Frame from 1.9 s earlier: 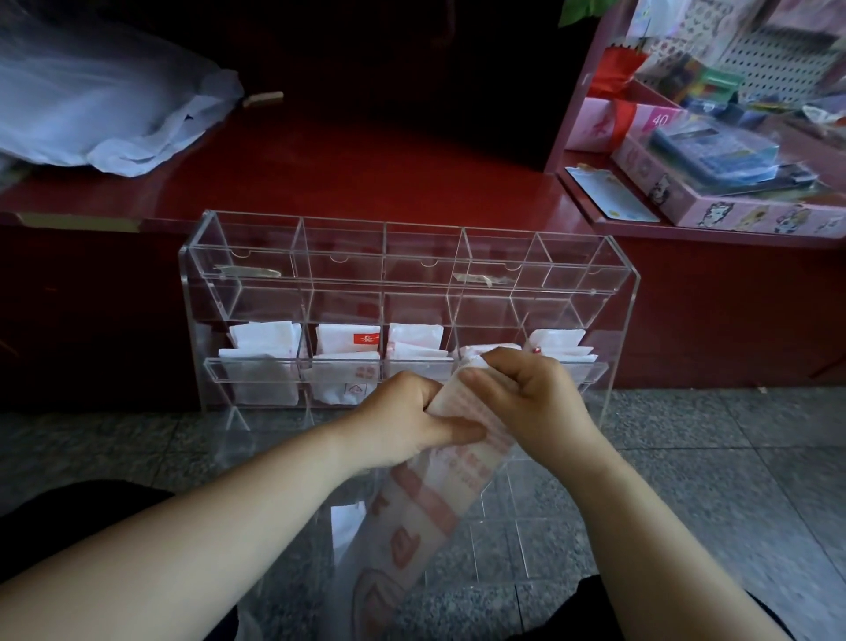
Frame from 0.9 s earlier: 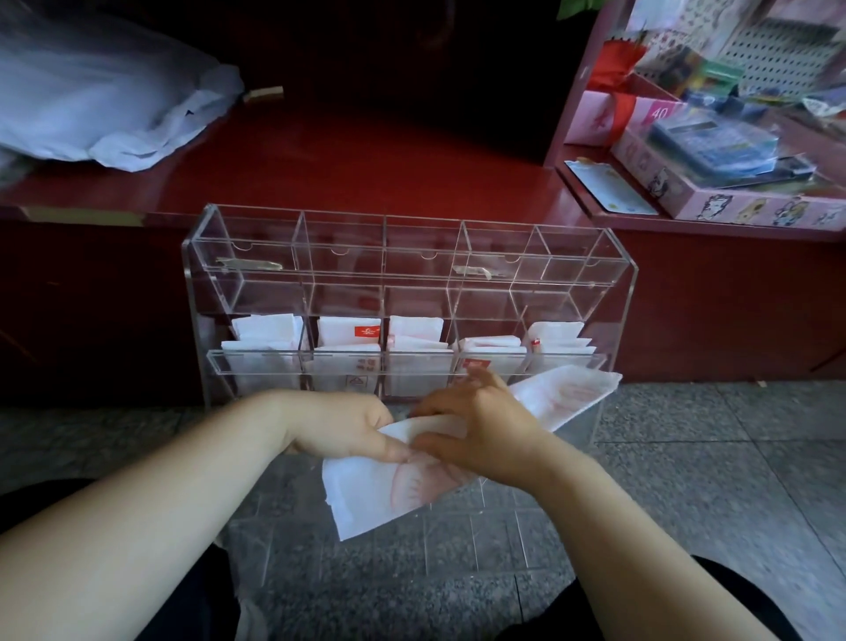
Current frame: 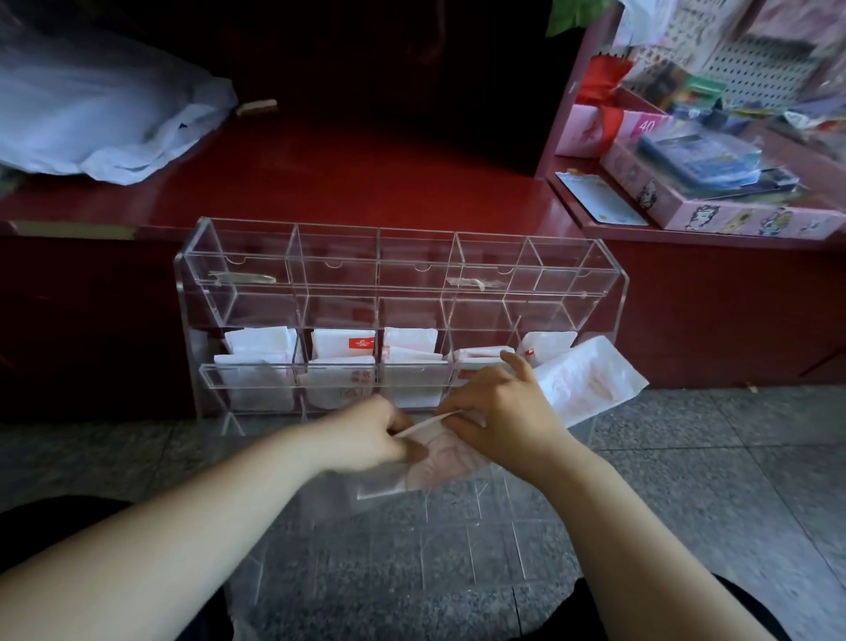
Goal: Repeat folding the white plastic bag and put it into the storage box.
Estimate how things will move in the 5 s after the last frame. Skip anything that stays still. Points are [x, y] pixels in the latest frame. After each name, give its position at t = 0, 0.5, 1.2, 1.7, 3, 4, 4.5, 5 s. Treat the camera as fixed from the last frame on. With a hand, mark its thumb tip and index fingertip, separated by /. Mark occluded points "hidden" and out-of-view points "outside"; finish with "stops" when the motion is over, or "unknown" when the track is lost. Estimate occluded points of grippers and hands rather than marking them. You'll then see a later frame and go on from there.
folded white plastic bag with faint red print: [496, 423] [472, 305] [416, 313] [387, 316] [389, 292] [442, 330] [414, 346] [398, 348]
left hand: [434, 453]/[419, 462] [389, 367]/[378, 392] [398, 381]/[405, 391] [388, 341]/[400, 337] [400, 376]/[403, 363] [441, 448]/[438, 457] [406, 368]/[414, 366] [402, 370]/[411, 375]
right hand: [446, 428]/[438, 431] [507, 324]/[562, 296] [437, 316]/[416, 336] [390, 456]/[391, 453] [447, 339]/[413, 360] [425, 358]/[429, 366] [459, 350]/[453, 340] [414, 387]/[399, 365]

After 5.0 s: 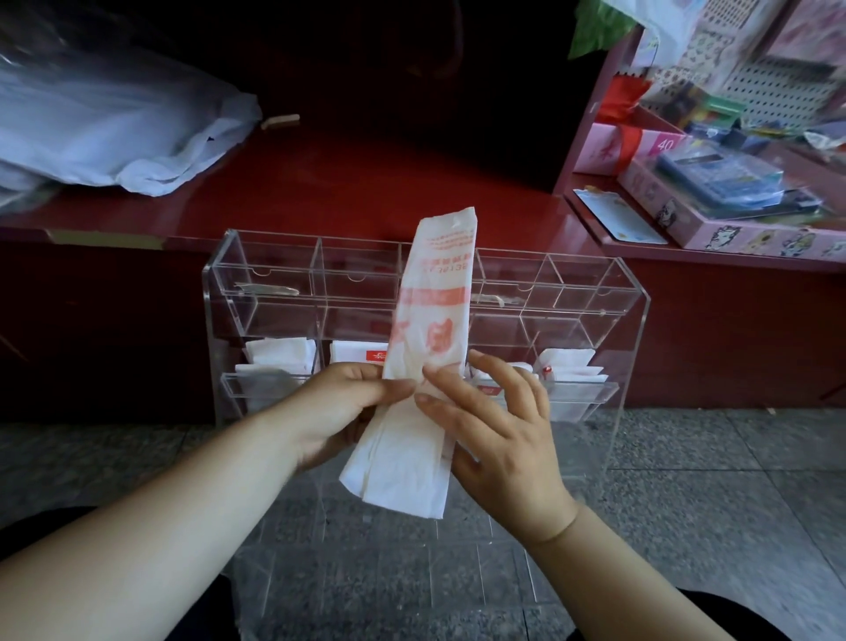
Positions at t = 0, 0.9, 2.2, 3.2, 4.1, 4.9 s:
folded white plastic bag with faint red print: [420, 363] [454, 333] [408, 370] [467, 360] [454, 381] [566, 214]
left hand: [423, 386]/[431, 390] [433, 344]/[455, 360] [413, 347]/[423, 353] [453, 381]/[447, 366] [437, 396]/[443, 386] [538, 192]/[558, 190]
right hand: [436, 404]/[422, 382] [456, 383]/[459, 397] [460, 397]/[441, 346] [460, 388]/[458, 411] [482, 372]/[483, 371] [623, 361]/[639, 347]

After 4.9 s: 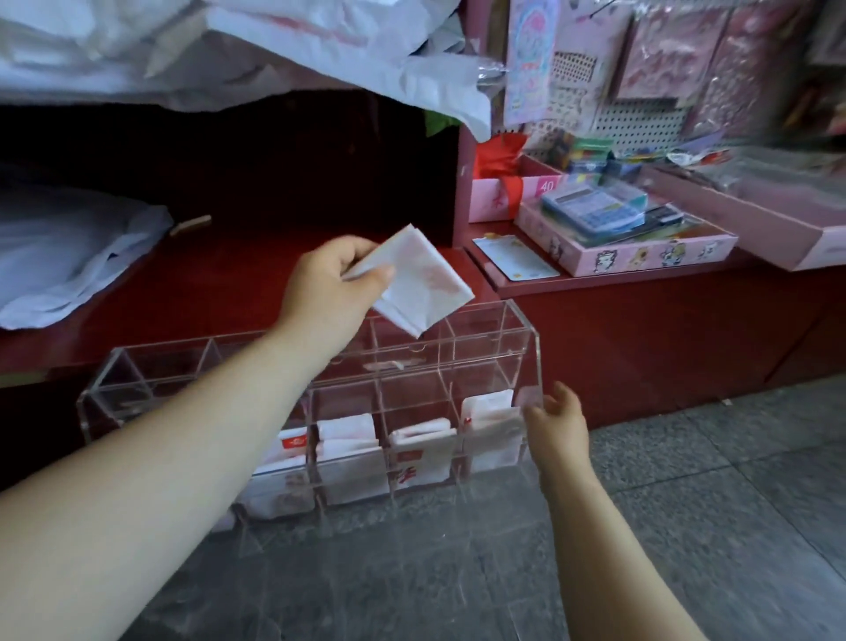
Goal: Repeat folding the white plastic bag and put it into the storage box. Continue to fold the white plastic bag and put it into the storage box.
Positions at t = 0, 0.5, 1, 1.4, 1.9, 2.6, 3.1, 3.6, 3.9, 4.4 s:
folded white plastic bag with faint red print: [414, 280] [494, 311] [489, 353] stops
white plastic bag with bold red lettering: hidden hidden hidden hidden hidden [238, 19] outside [208, 120] [295, 310] [327, 407]
crumpled white plastic bag with faint print: hidden hidden hidden hidden hidden hidden outside outside [50, 71] [258, 211]
left hand: [387, 264]/[397, 262] [484, 288]/[490, 289] [490, 322]/[491, 326] [452, 309]/[461, 301] [243, 398]/[239, 376] [185, 365]/[213, 393] [182, 358]/[215, 392] [27, 390]/[150, 334] [114, 358]/[218, 342] [247, 395]/[239, 407]
right hand: [529, 397]/[547, 378] [527, 400]/[526, 380] [524, 404]/[521, 377] [507, 402]/[531, 370] [476, 407]/[487, 364] [181, 7]/outside outside [295, 104]/[295, 95] [363, 348]/[362, 344] [406, 428]/[392, 429]

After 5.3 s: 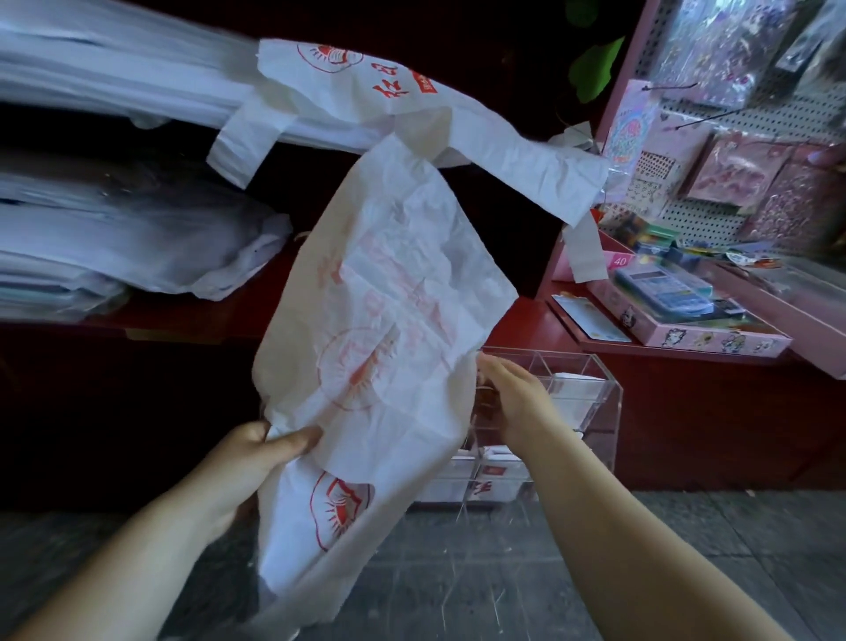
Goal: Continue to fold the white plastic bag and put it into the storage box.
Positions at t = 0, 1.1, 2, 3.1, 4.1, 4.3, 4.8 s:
white plastic bag with bold red lettering: [350, 476] [363, 432] [403, 405] [508, 448] [504, 430] [495, 441] [480, 445]
crumpled white plastic bag with faint print: [390, 297] [434, 286] [403, 290] stops
left hand: [333, 442]/[328, 442] [328, 414]/[321, 423] [358, 373]/[347, 378] [432, 461]/[442, 458] [411, 411]/[421, 421] [398, 398]/[415, 415] [403, 408]/[410, 413]
right hand: [468, 355]/[463, 365] [470, 290]/[488, 283] [497, 364]/[497, 375] [614, 427]/[567, 414] [605, 424]/[605, 435] [586, 432]/[575, 435] [571, 449]/[562, 460]

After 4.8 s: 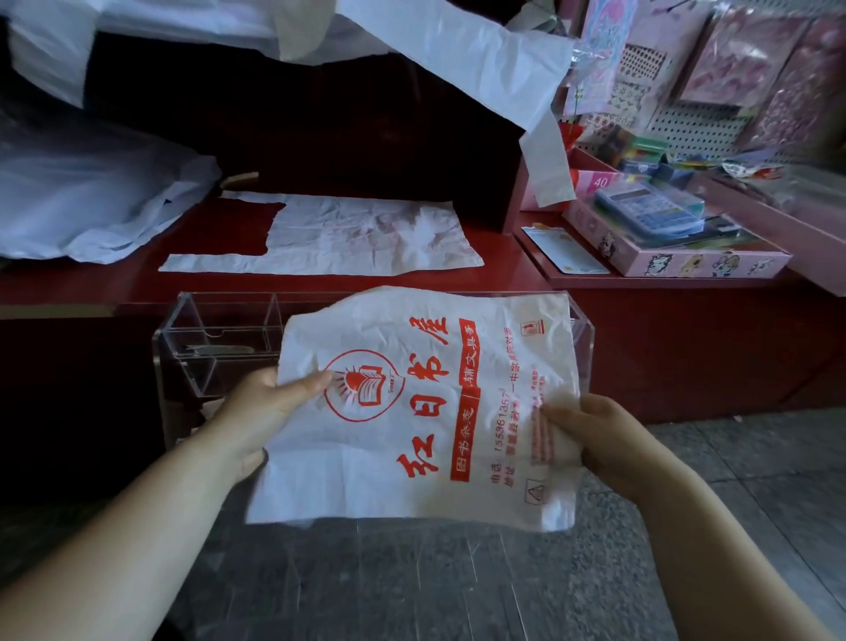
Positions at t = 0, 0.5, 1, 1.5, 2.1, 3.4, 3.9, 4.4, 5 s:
white plastic bag with bold red lettering: [426, 407] [444, 385] [439, 404] [437, 513] [408, 467] [444, 474] [435, 480] [427, 487] [419, 489]
left hand: [332, 373]/[339, 378] [296, 382]/[319, 360] [304, 375]/[303, 363] [344, 379]/[347, 352] [398, 379]/[392, 418] [402, 353]/[407, 415] [415, 391]/[428, 408] [403, 387]/[424, 393] [393, 359]/[381, 393]
right hand: [533, 403]/[523, 416] [581, 401]/[548, 382] [530, 408]/[531, 395] [492, 423]/[496, 392] [561, 400]/[488, 378] [523, 346]/[528, 409] [489, 385]/[497, 408] [485, 393]/[478, 389] [476, 400]/[462, 393]

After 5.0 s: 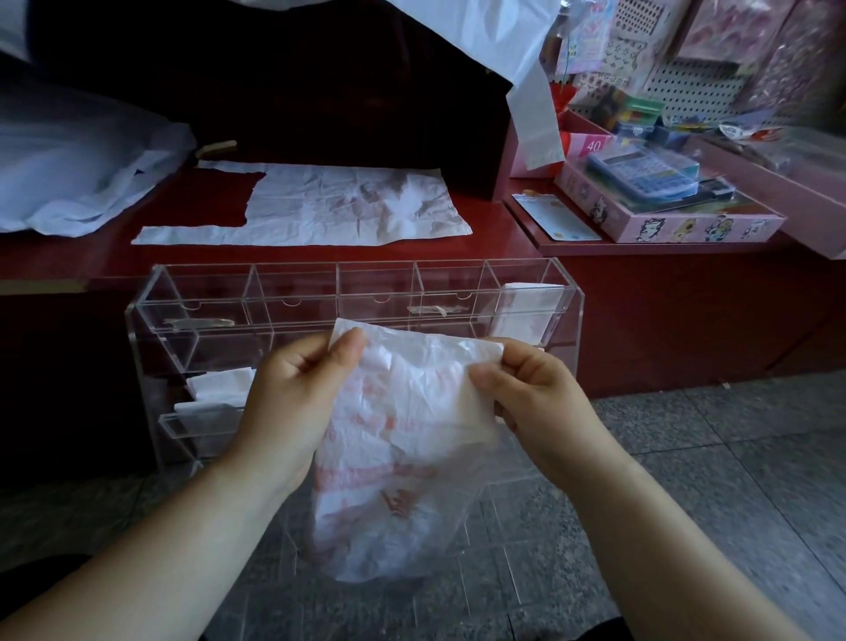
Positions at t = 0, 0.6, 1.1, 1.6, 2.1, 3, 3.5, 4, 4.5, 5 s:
white plastic bag with bold red lettering: [403, 456] [397, 504] [449, 471] [477, 414] [479, 398] [458, 406] [441, 401] [496, 437] [481, 441] [470, 411]
left hand: [373, 325]/[363, 362] [421, 382]/[380, 428] [433, 439]/[398, 477] [344, 380]/[356, 404] [395, 446]/[400, 404] [361, 383]/[365, 392] [318, 366]/[282, 364] [467, 476]/[458, 397] [403, 416]/[406, 438] [345, 460]/[379, 425]
right hand: [462, 367]/[446, 359] [429, 389]/[433, 387] [525, 331]/[528, 340] [625, 310]/[619, 311] [621, 320]/[611, 328] [591, 332]/[580, 340] [566, 316]/[559, 334] [519, 322]/[523, 350] [580, 302]/[581, 323] [624, 315]/[616, 322]

